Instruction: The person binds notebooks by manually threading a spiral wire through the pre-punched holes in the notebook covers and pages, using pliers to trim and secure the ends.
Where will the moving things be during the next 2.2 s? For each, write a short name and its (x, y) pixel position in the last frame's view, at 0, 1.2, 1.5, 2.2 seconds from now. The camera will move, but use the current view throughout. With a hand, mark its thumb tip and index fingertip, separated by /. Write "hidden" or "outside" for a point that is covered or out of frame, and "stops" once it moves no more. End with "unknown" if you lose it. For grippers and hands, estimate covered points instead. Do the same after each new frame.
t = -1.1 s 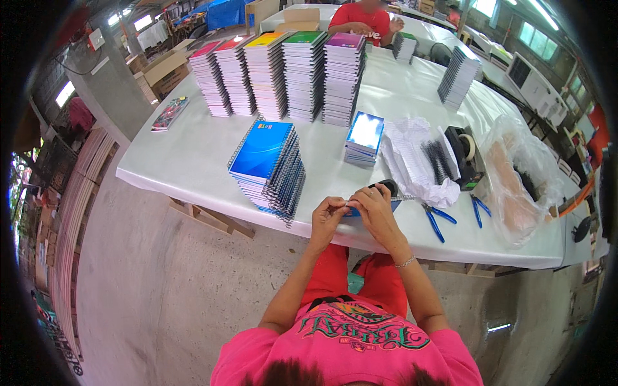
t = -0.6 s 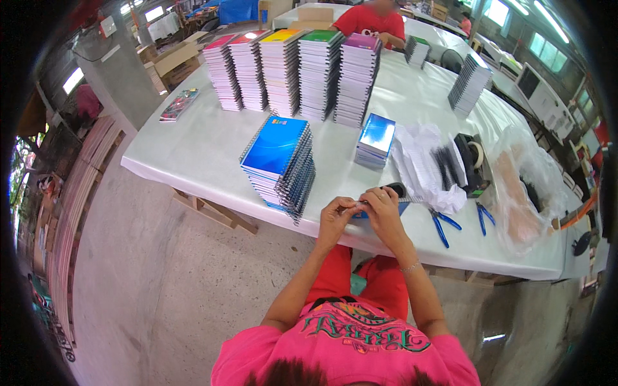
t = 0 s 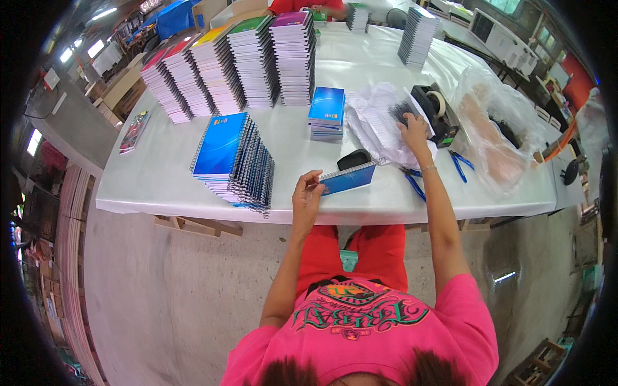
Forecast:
blue-handled pliers: (412, 179) (336, 197) (333, 199) (378, 189)
right hand: (397, 126)/(404, 117) (336, 215)/(346, 189) (332, 214)/(340, 189) (372, 193)/(372, 184)

